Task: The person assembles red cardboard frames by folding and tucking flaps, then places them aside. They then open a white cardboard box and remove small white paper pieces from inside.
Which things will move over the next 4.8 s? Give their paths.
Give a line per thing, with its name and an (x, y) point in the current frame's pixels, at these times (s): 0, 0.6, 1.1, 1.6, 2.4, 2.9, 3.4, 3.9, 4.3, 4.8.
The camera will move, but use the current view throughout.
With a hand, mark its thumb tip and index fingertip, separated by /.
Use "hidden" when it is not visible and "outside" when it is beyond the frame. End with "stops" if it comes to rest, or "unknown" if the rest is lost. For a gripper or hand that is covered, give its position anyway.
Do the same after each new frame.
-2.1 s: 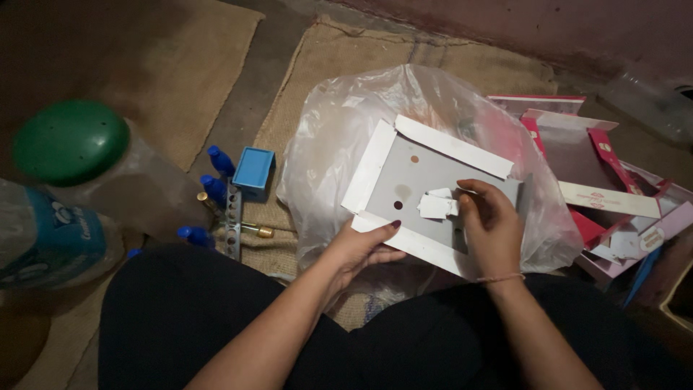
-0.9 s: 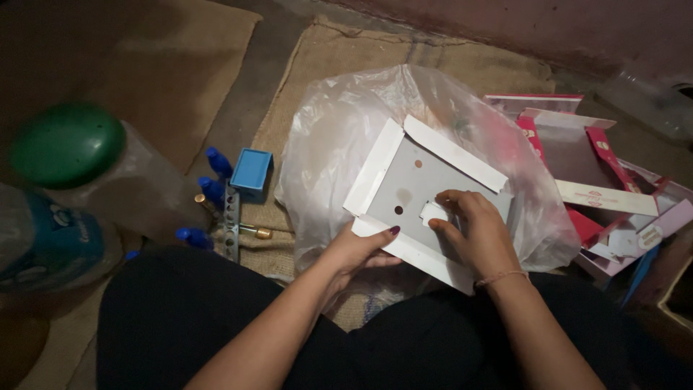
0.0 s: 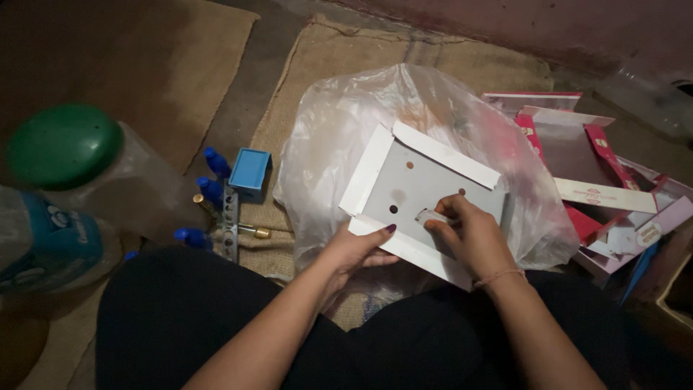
white cardboard box with four holes: (427, 203) (431, 196) (439, 199) (438, 198) (435, 197) (434, 192) (435, 190) (435, 190) (432, 187) (430, 181)
small white paper pieces: (431, 218) (581, 176) hidden hidden hidden hidden outside stops
left hand: (390, 229)/(387, 220) (390, 229)/(385, 219) (397, 231)/(391, 225) (395, 230)/(389, 223) (395, 227)/(382, 220) (397, 224)/(384, 219) (398, 224)/(380, 224) (398, 224)/(382, 223) (393, 218)/(384, 218) (387, 210)/(384, 207)
right hand: (428, 223)/(439, 209) (581, 182)/(584, 175) outside outside outside outside outside outside outside (669, 174)/(674, 164)

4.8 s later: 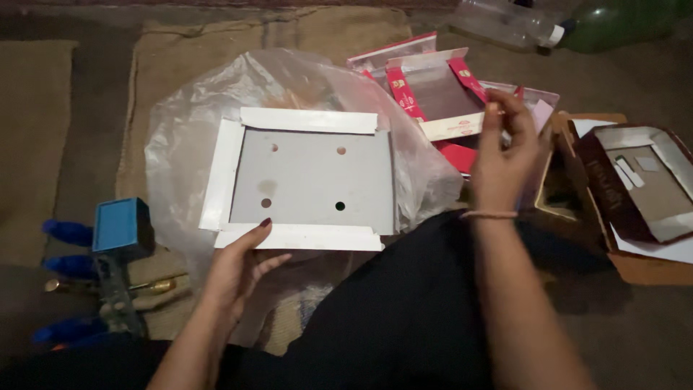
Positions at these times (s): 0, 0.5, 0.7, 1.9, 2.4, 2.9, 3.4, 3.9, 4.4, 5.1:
white cardboard box with four holes: (305, 179) (296, 184) (293, 189) (298, 173) (307, 163) (409, 118) (483, 119) (474, 121) (443, 102) (443, 102)
left hand: (269, 225)/(272, 220) (251, 221)/(259, 212) (239, 216)/(253, 211) (285, 237)/(262, 198) (279, 232)/(263, 199) (253, 223)/(271, 246) (275, 243)/(276, 216) (277, 244)/(274, 219) (274, 248)/(248, 201) (318, 265)/(311, 273)
right hand: (490, 108)/(491, 98) (406, 145)/(410, 134) (410, 155)/(406, 151) (374, 208)/(381, 175) (374, 214)/(371, 196) (456, 170)/(462, 149) (519, 164)/(535, 144) (491, 171)/(521, 146) (484, 172)/(512, 149) (377, 231)/(368, 209)

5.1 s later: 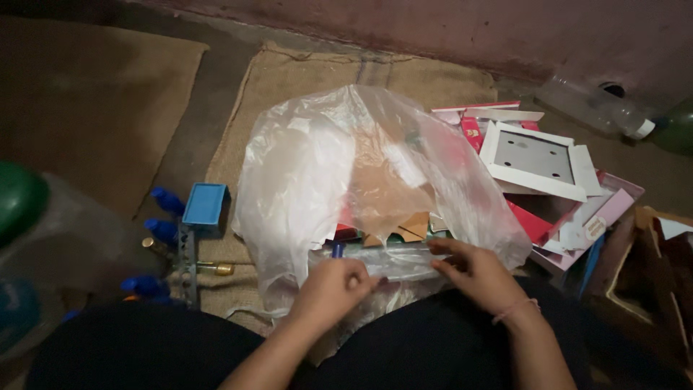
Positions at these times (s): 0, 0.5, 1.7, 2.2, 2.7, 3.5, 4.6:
white paper sheet: (318, 181) (318, 181) (320, 183) (319, 183) (317, 183) (319, 181) (369, 202)
left hand: (374, 281)/(365, 287) (354, 269)/(362, 243) (328, 259)/(307, 206) (334, 275)/(321, 247) (342, 283)/(331, 233) (334, 273)/(333, 226) (377, 300)/(388, 257)
right hand: (435, 264)/(431, 242) (420, 263)/(416, 245) (388, 289)/(380, 250) (388, 290)/(378, 252) (387, 288)/(380, 253) (388, 289)/(377, 252) (391, 273)/(391, 253)

